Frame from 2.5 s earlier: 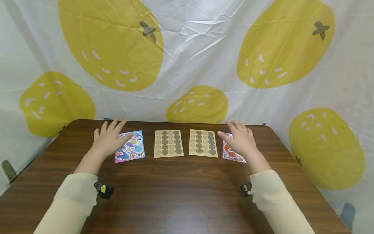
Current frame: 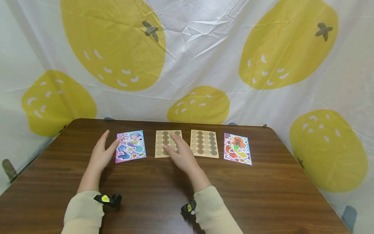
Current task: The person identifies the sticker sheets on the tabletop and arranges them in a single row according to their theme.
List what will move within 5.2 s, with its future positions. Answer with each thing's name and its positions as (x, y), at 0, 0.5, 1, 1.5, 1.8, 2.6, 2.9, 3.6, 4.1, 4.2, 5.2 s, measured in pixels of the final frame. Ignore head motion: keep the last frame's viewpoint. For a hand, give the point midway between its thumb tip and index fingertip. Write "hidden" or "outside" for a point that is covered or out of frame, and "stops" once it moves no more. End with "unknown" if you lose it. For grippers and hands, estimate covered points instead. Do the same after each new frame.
right hand: (171, 138) (163, 141) (155, 146) (150, 148) (148, 149) stops

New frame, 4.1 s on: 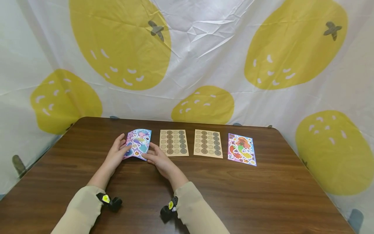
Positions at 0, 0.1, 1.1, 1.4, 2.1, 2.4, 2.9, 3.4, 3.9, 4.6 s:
left hand: (133, 138) (133, 138) (137, 141) (138, 141) (139, 141) (139, 140) (139, 141) (141, 143) (139, 146) (134, 147)

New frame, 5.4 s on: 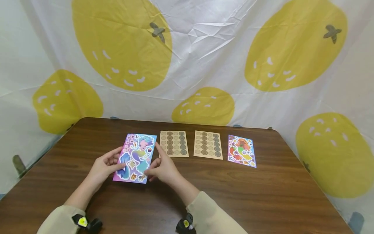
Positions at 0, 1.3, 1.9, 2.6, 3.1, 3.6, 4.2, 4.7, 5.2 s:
blue-haired mermaid sticker sheet: (136, 157) (130, 171) (129, 175) (125, 180) (124, 181) stops
left hand: (130, 153) (126, 163) (126, 165) (123, 168) (122, 171) (123, 171) (124, 174) stops
right hand: (154, 154) (150, 165) (150, 167) (145, 172) (142, 173) (141, 175) stops

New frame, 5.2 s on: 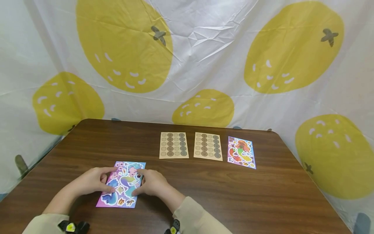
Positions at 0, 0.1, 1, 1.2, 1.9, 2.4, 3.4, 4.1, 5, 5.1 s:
left hand: (124, 175) (124, 175) (124, 174) (124, 173) (124, 168) (124, 164) (131, 159) (140, 158) (153, 153) (156, 153)
right hand: (140, 178) (139, 178) (139, 177) (138, 176) (139, 176) (142, 173) (158, 163) (169, 158) (186, 153) (188, 153)

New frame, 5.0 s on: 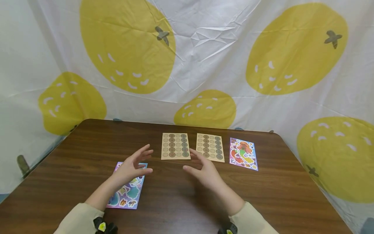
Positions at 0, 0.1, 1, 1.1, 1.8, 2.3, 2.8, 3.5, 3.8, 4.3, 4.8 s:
left hand: (156, 154) (158, 154) (178, 153) (180, 153) (197, 153) (209, 152) (218, 150) (225, 148) (229, 148) (233, 150) (235, 152)
right hand: (188, 155) (190, 155) (211, 154) (213, 154) (229, 154) (238, 150) (246, 149) (254, 148) (256, 150) stops

